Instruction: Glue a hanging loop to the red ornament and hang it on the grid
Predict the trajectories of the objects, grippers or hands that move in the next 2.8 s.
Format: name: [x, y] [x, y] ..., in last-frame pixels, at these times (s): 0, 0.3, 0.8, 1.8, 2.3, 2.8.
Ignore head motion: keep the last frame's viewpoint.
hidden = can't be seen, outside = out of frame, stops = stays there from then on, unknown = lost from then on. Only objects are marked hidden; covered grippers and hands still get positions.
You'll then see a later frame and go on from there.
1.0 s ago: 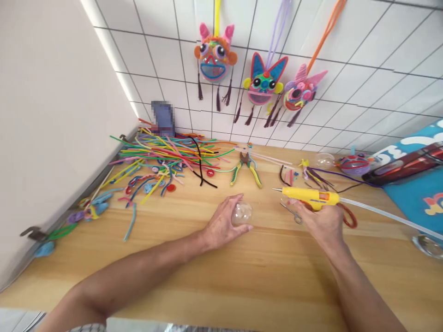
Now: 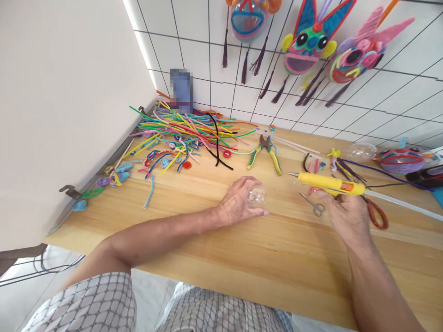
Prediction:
yellow hot glue gun: [328, 189] [330, 187] [313, 197] [308, 200] stops

